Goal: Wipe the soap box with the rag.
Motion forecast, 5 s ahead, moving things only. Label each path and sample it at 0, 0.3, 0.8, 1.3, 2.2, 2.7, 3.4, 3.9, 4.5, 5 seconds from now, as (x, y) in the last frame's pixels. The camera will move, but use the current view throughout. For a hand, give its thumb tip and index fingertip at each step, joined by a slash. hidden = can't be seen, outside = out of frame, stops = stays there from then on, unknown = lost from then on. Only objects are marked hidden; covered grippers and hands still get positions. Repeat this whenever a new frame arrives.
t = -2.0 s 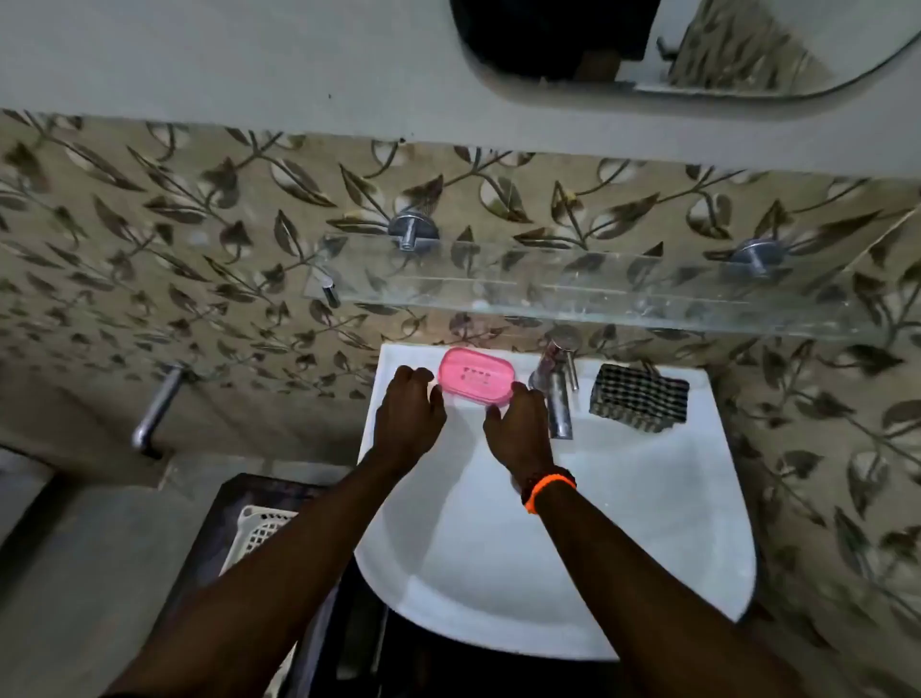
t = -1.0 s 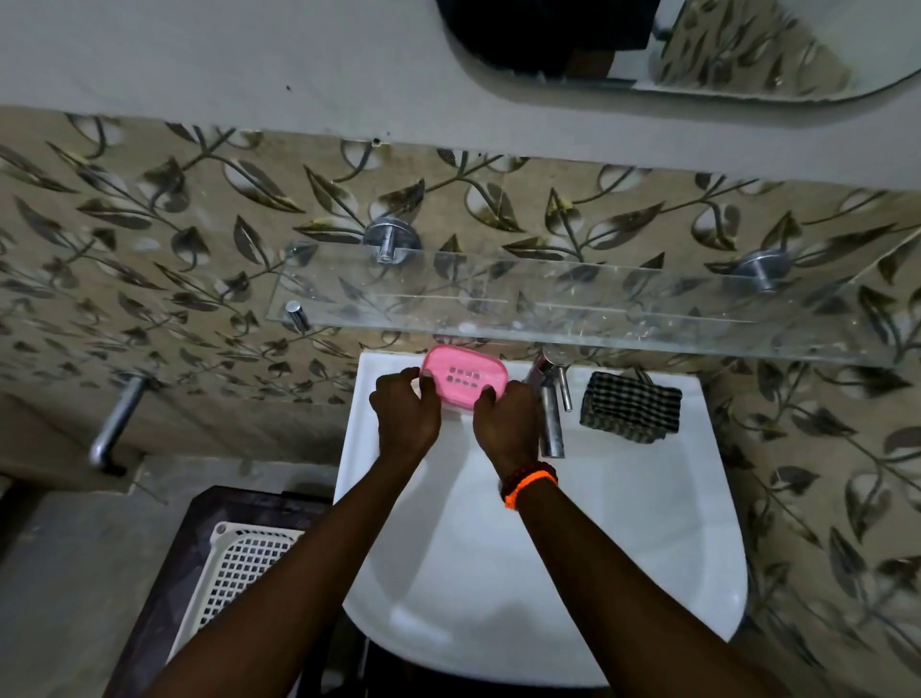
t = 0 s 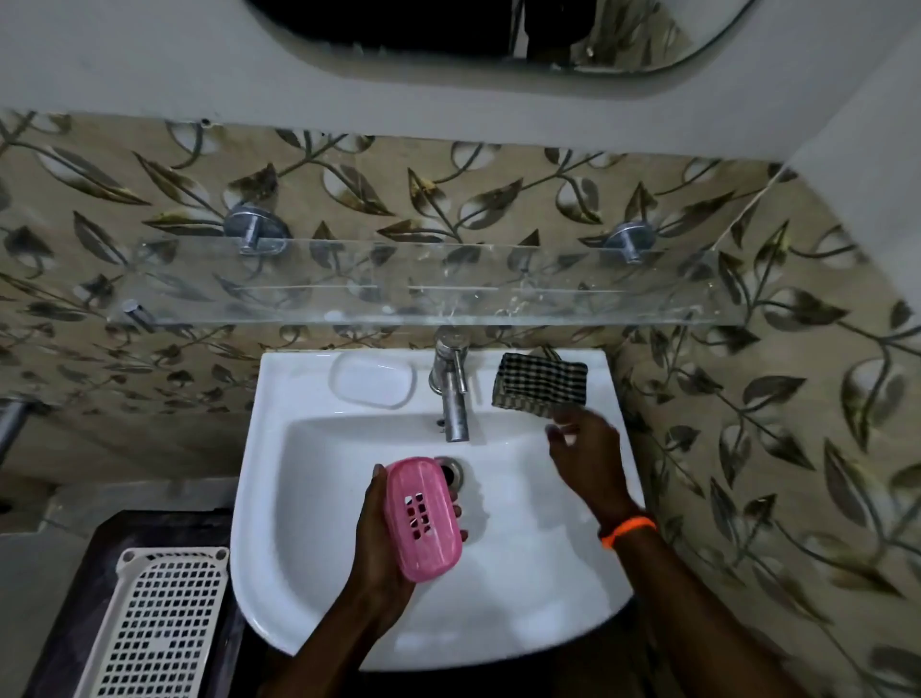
pink soap box: (423, 518) (431, 519) (437, 510) (427, 526) (414, 517) (407, 520) (400, 492) (405, 501) (382, 497) (382, 508)
black-and-white checkered rag: (540, 383) (520, 382) (558, 398) (450, 456) (449, 644) (439, 665) (420, 501) (428, 560) (416, 546) (416, 548)
left hand: (383, 469)/(444, 477) (393, 470)/(451, 483) (405, 457)/(464, 473) (421, 449)/(475, 462) (393, 452)/(453, 459) (385, 452)/(446, 456) (367, 430)/(438, 440) (363, 433)/(444, 442) (345, 430)/(431, 428) (338, 440)/(427, 438)
right hand: (555, 439)/(554, 425) (542, 379)/(533, 357) (576, 393)/(580, 394) (443, 505)/(416, 466) (441, 492)/(426, 453) (444, 492)/(425, 453) (437, 516)/(408, 497) (434, 559)/(423, 551) (426, 604)/(382, 553) (424, 597)/(375, 551)

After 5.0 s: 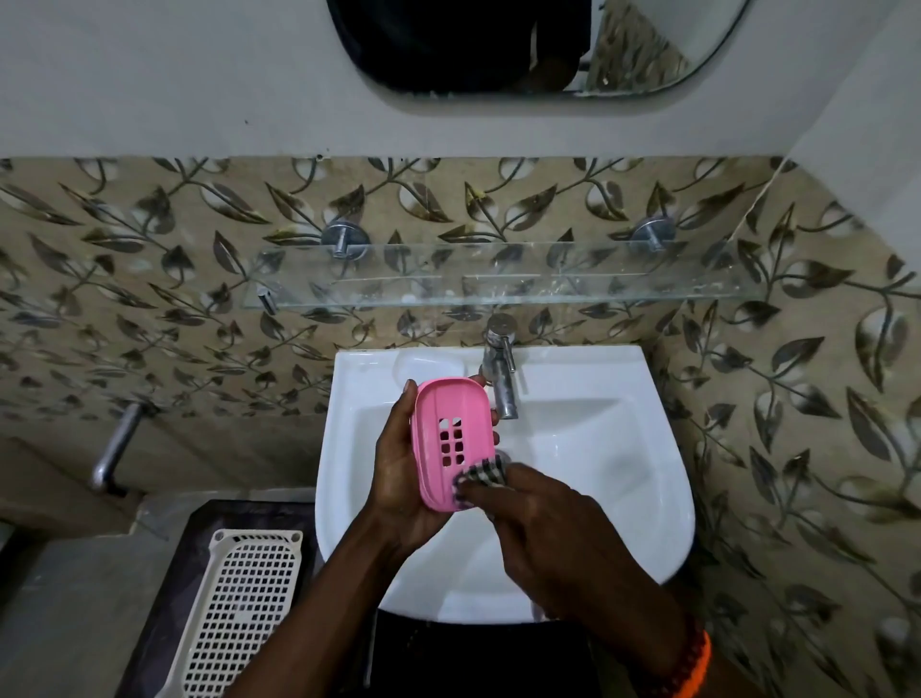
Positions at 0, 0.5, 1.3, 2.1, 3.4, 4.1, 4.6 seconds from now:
pink soap box: (453, 443) (461, 442) (485, 423) (473, 466) (473, 440) (475, 441) (462, 461)
black-and-white checkered rag: (482, 475) (486, 457) (504, 478) (494, 410) (499, 473) (497, 483) (498, 573)
left hand: (417, 388)/(486, 394) (425, 390)/(496, 408) (456, 375)/(517, 400) (471, 401)/(517, 408) (455, 396)/(514, 415) (461, 393)/(517, 410) (477, 404)/(517, 422)
right hand: (491, 509)/(449, 473) (499, 489)/(459, 455) (483, 476)/(477, 472) (481, 396)/(479, 393) (480, 459)/(472, 451) (478, 474)/(467, 450) (462, 445)/(452, 437)

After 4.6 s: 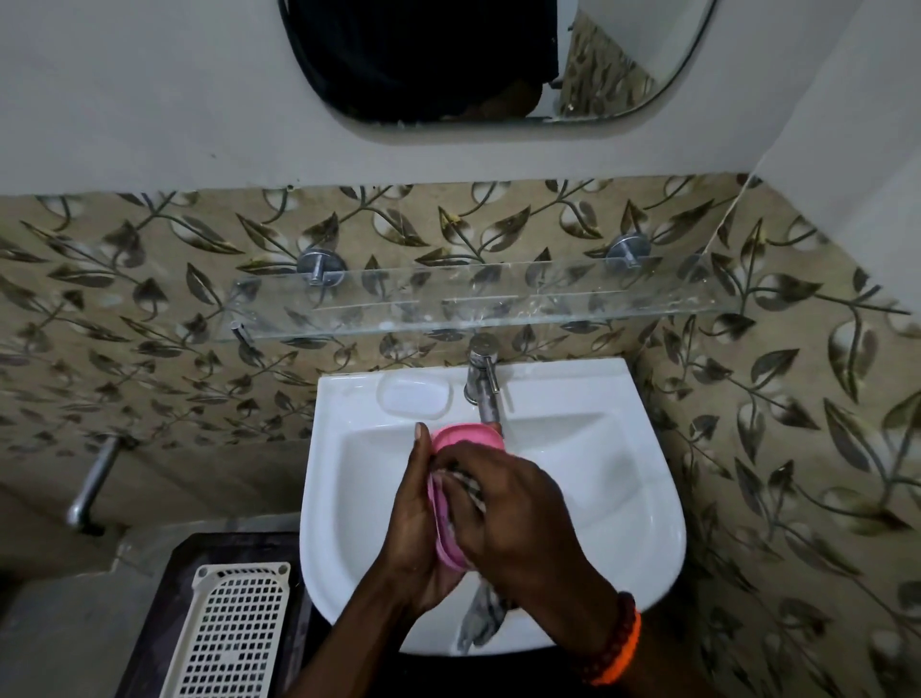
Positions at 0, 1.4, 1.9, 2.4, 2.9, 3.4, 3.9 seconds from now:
pink soap box: (445, 492) hidden hidden (463, 473) (466, 469) (489, 470) (460, 484)
black-and-white checkered rag: (484, 612) hidden hidden (539, 496) (516, 554) (582, 517) (519, 571)

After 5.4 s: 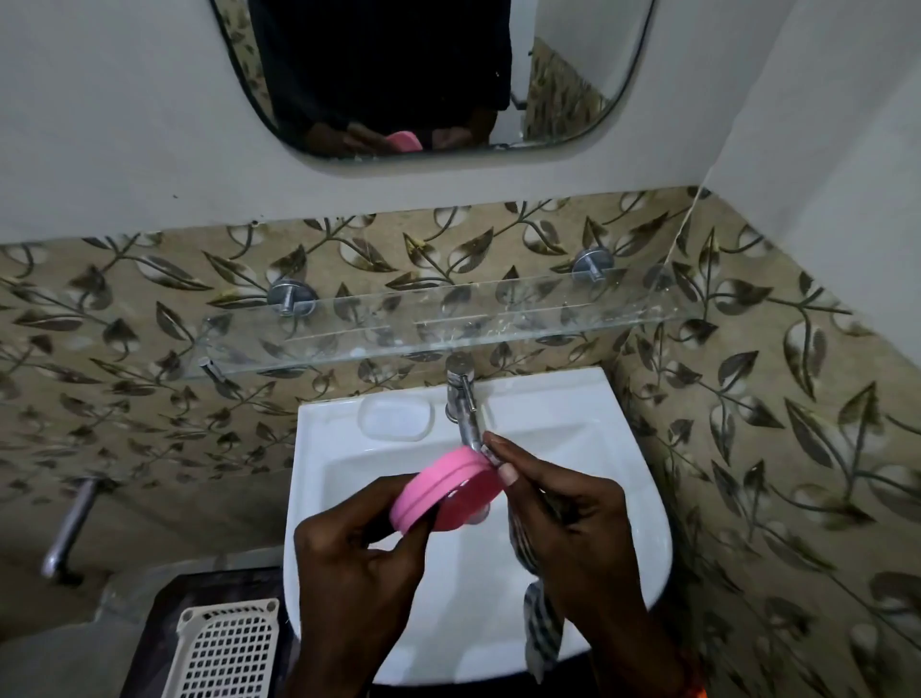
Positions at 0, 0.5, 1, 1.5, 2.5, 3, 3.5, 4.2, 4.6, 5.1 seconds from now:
pink soap box: (448, 488) (456, 494) (472, 467) (417, 491) (419, 523) (442, 504) (401, 465) (419, 484) (425, 501) (431, 512)
black-and-white checkered rag: (535, 576) (522, 572) (540, 592) (493, 494) (431, 495) (483, 467) (424, 487) (457, 550) (464, 476) (465, 472)
left hand: (439, 504)/(445, 490) (453, 504)/(462, 489) (448, 466)/(438, 455) (385, 456)/(449, 439) (406, 436)/(485, 463) (391, 445)/(460, 460) (361, 418)/(453, 441) (382, 424)/(450, 437) (389, 420)/(455, 436) (405, 416)/(465, 438)
right hand: (505, 467)/(500, 432) (503, 472)/(499, 435) (535, 500)/(520, 475) (467, 543)/(463, 521) (444, 511)/(421, 466) (512, 444)/(493, 414) (423, 518)/(398, 477) (459, 465)/(437, 436) (426, 456)/(437, 436) (443, 459)/(437, 446)

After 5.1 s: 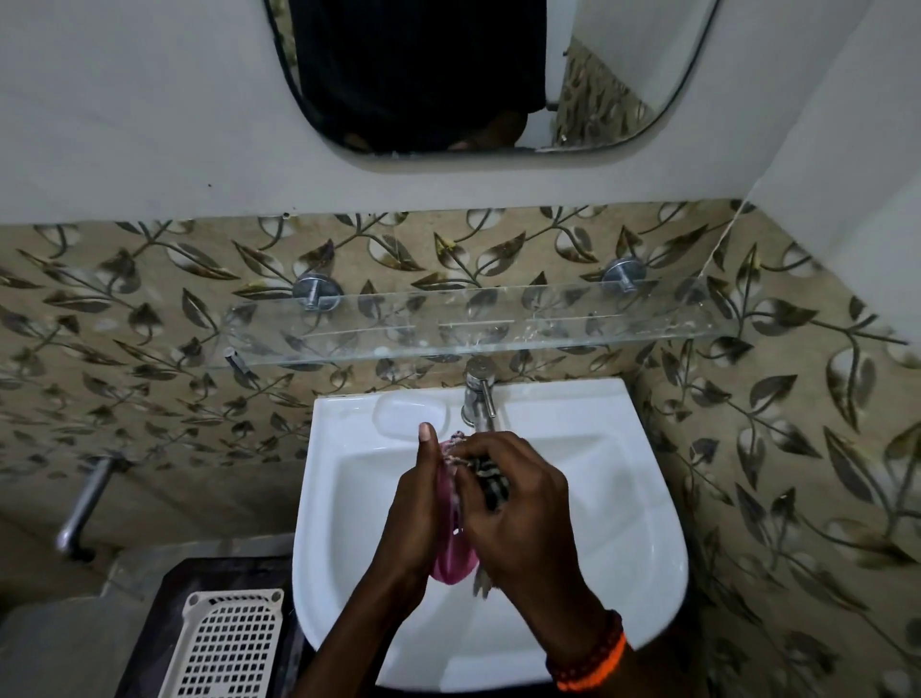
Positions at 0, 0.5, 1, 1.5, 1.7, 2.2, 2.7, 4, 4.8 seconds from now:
pink soap box: (450, 521) (451, 522) (444, 507) (449, 514) (438, 495) (433, 503) (438, 504) (427, 489) (464, 503)
black-and-white checkered rag: (488, 482) (493, 483) (483, 556) (478, 521) (472, 573) (467, 544) (468, 522) (480, 640) (457, 617)
left hand: (429, 421)/(487, 446) (436, 435)/(481, 459) (421, 439)/(460, 464) (428, 445)/(467, 452) (409, 434)/(450, 430) (394, 438)/(443, 437) (401, 440)/(447, 447) (382, 433)/(432, 425) (440, 431)/(510, 484)
right hand: (465, 468)/(460, 453) (469, 465)/(467, 455) (471, 470)/(466, 475) (474, 452)/(471, 462) (467, 491)/(466, 507) (468, 485)/(466, 502) (467, 477)/(467, 495) (447, 546)/(472, 544) (450, 604)/(426, 586)

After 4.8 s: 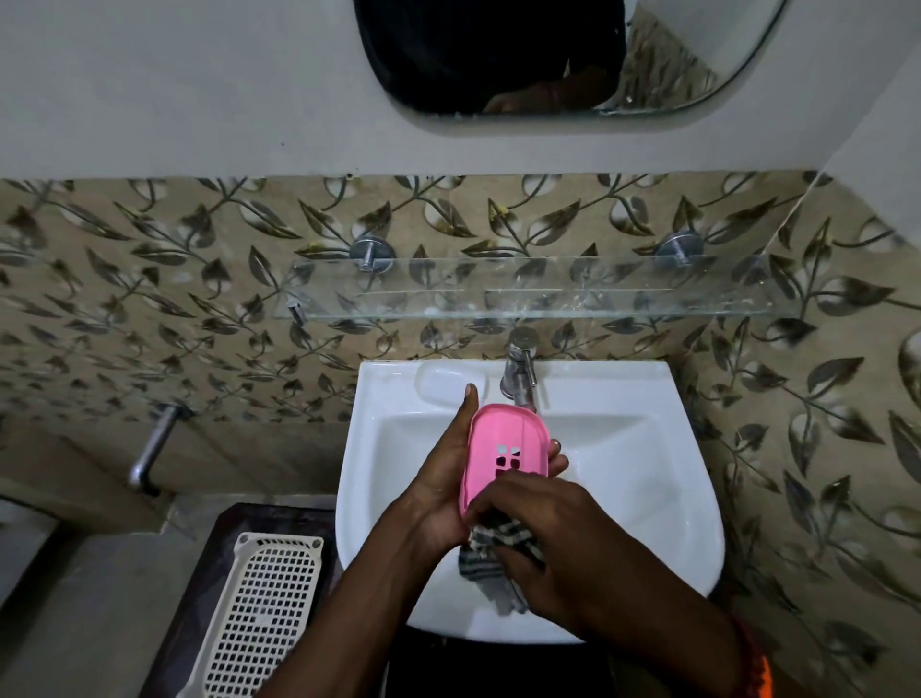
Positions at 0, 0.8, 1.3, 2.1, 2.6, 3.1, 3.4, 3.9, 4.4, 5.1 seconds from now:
pink soap box: (505, 458) (505, 500) (508, 502) (513, 533) (508, 523) (502, 506) (506, 505) (509, 461) (496, 474) (494, 455)
black-and-white checkered rag: (497, 554) (537, 497) (516, 504) (528, 484) (527, 468) (545, 503) (541, 480) (520, 555) (526, 505) (502, 496)
left hand: (486, 388)/(551, 444) (495, 405)/(556, 461) (502, 402)/(552, 466) (499, 422)/(542, 474) (496, 416)/(546, 464) (485, 402)/(538, 433) (487, 400)/(536, 430) (481, 384)/(529, 390) (457, 388)/(511, 400) (460, 382)/(533, 429)
right hand: (491, 542)/(469, 523) (523, 481)/(504, 453) (525, 512)/(495, 468) (551, 493)/(539, 481) (538, 479)/(542, 479) (544, 469)/(568, 485) (552, 473)/(567, 490) (530, 482)/(557, 509) (538, 488)/(551, 500) (516, 508)/(512, 518)

